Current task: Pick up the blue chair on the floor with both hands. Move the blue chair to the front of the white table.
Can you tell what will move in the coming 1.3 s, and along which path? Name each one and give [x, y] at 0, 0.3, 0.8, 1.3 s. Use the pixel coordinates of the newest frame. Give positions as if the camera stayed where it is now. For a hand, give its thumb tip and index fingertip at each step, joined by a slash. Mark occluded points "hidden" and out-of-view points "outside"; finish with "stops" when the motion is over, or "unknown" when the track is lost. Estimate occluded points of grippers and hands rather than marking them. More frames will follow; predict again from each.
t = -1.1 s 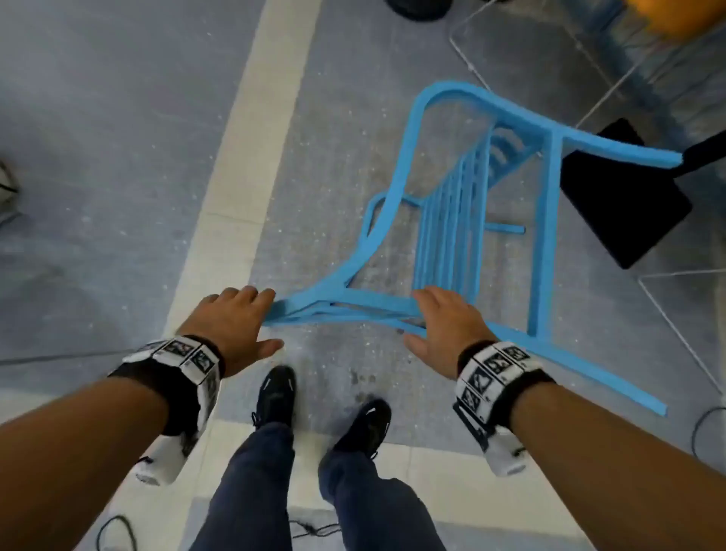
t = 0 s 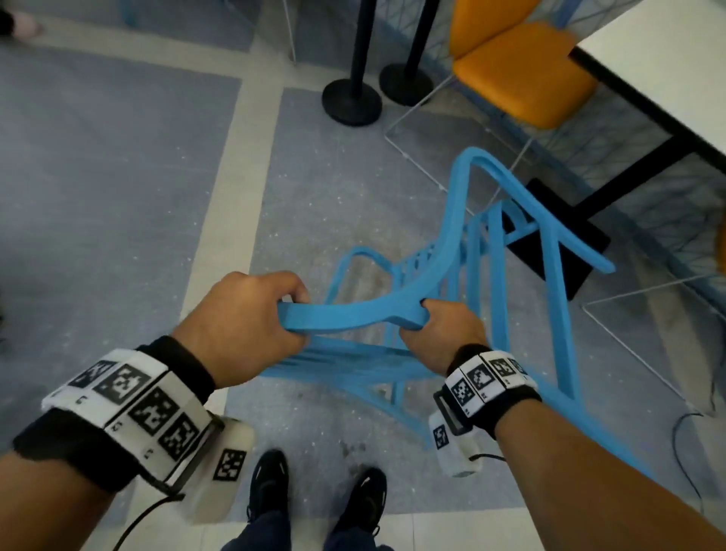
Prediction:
blue slatted plastic armchair: [442, 312] [578, 330] [702, 431] [613, 460]
left hand: [300, 336]/[302, 313] [649, 377]/[635, 322] outside/[658, 415] [575, 526]/[551, 470]
right hand: [399, 324]/[407, 326] [570, 375]/[577, 387] [657, 527]/[689, 542] outside

